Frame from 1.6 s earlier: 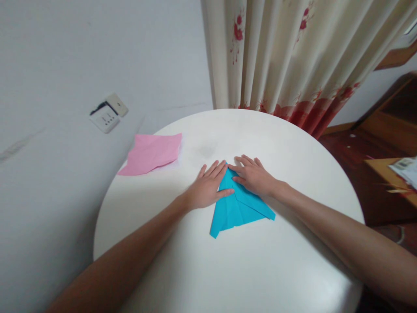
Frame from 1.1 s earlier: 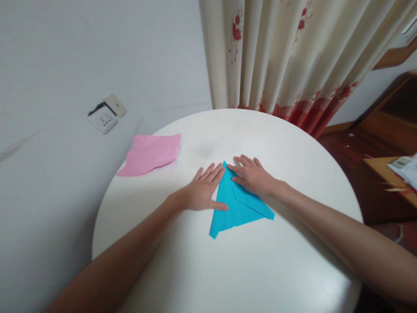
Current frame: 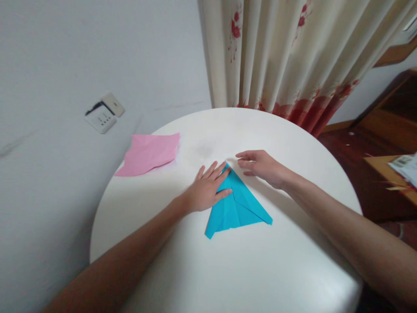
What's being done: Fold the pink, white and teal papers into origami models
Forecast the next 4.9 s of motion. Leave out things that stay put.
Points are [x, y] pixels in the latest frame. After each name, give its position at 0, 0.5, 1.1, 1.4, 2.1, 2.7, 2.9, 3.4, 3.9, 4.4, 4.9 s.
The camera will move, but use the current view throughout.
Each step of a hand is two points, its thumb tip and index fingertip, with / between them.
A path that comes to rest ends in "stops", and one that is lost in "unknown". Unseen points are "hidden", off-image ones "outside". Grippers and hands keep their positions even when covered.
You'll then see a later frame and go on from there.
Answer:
teal paper: [235, 205] [235, 207] [234, 206] [240, 206] [253, 199] [251, 199] [254, 196] [245, 174] [244, 164] [242, 159] [244, 158]
right hand: [238, 161]/[234, 157] [238, 163]/[237, 161] [234, 166]/[236, 163] [238, 177]/[236, 168] [233, 173]/[235, 171] [236, 183]/[228, 183] [240, 180]/[234, 179] [221, 182]/[224, 163] [219, 177]/[223, 161] [232, 163]/[234, 151] [259, 151]/[261, 138]

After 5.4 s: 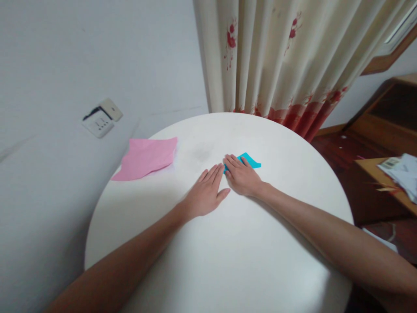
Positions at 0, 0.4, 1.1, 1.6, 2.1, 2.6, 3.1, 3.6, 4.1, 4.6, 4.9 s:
left hand: [229, 190]/[225, 169] [222, 197]/[210, 174] [224, 187]/[221, 169] [225, 187]/[221, 169] [228, 190]/[223, 169] [227, 190]/[225, 171] [226, 189]/[226, 172] [226, 190]/[228, 172] [226, 187]/[220, 169] [214, 176]/[217, 172] [200, 158]/[206, 160]
right hand: [227, 172]/[223, 160] [223, 173]/[221, 161] [225, 173]/[222, 160] [240, 166]/[249, 153] [229, 173]/[224, 161] [225, 174]/[224, 162] [227, 174]/[224, 162] [232, 169]/[230, 158] stops

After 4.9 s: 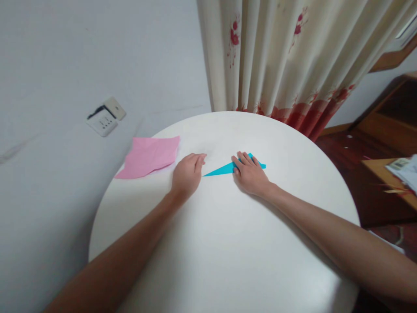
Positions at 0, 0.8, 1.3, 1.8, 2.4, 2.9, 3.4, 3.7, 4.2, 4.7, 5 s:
left hand: [202, 157]/[208, 159] [219, 175]/[220, 173] [217, 170]/[219, 172] [219, 172]/[223, 173] [217, 173]/[226, 171] [225, 185]/[228, 169] [228, 189]/[226, 169] [227, 185]/[226, 167] [219, 193]/[210, 174] [223, 184]/[221, 167] unknown
right hand: [235, 169]/[233, 158] [236, 168]/[232, 161] [231, 168]/[229, 171] [236, 163]/[236, 169] [230, 174]/[227, 162] [228, 180]/[224, 166] [247, 157]/[253, 145] [228, 174]/[226, 159] unknown

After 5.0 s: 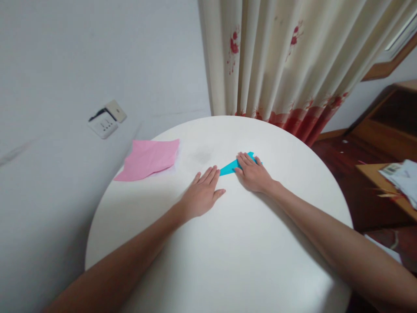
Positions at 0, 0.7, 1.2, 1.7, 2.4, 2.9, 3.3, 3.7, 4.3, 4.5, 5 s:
right hand: [236, 168]/[237, 156] [226, 176]/[223, 163] [223, 180]/[222, 165] [223, 180]/[223, 165] [239, 163]/[248, 152] [229, 170]/[229, 157] [230, 173]/[227, 162] [234, 173]/[231, 170] [230, 176]/[226, 175] [230, 176]/[226, 176] [229, 178]/[221, 171]

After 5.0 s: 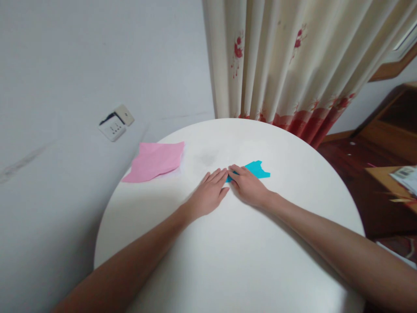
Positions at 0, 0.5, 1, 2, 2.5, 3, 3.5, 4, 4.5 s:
teal paper: [247, 172] [247, 171] [244, 173] [245, 173] [245, 173] [245, 171] [242, 174] [241, 178] [240, 178]
right hand: [233, 180]/[225, 173] [229, 182]/[229, 167] [250, 164]/[255, 153] [228, 183]/[230, 167] [228, 182]/[229, 167] [253, 164]/[257, 154] [234, 179]/[229, 176] [235, 183]/[231, 181] [234, 179]/[236, 183]

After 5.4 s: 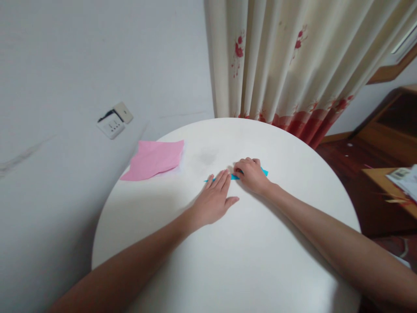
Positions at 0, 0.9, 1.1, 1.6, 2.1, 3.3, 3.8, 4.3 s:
right hand: [235, 170]/[235, 174] [246, 168]/[255, 157] [234, 173]/[237, 158] [227, 181]/[229, 166] [228, 181]/[229, 165] [229, 181]/[226, 168] [247, 169]/[255, 160] [227, 181]/[226, 168]

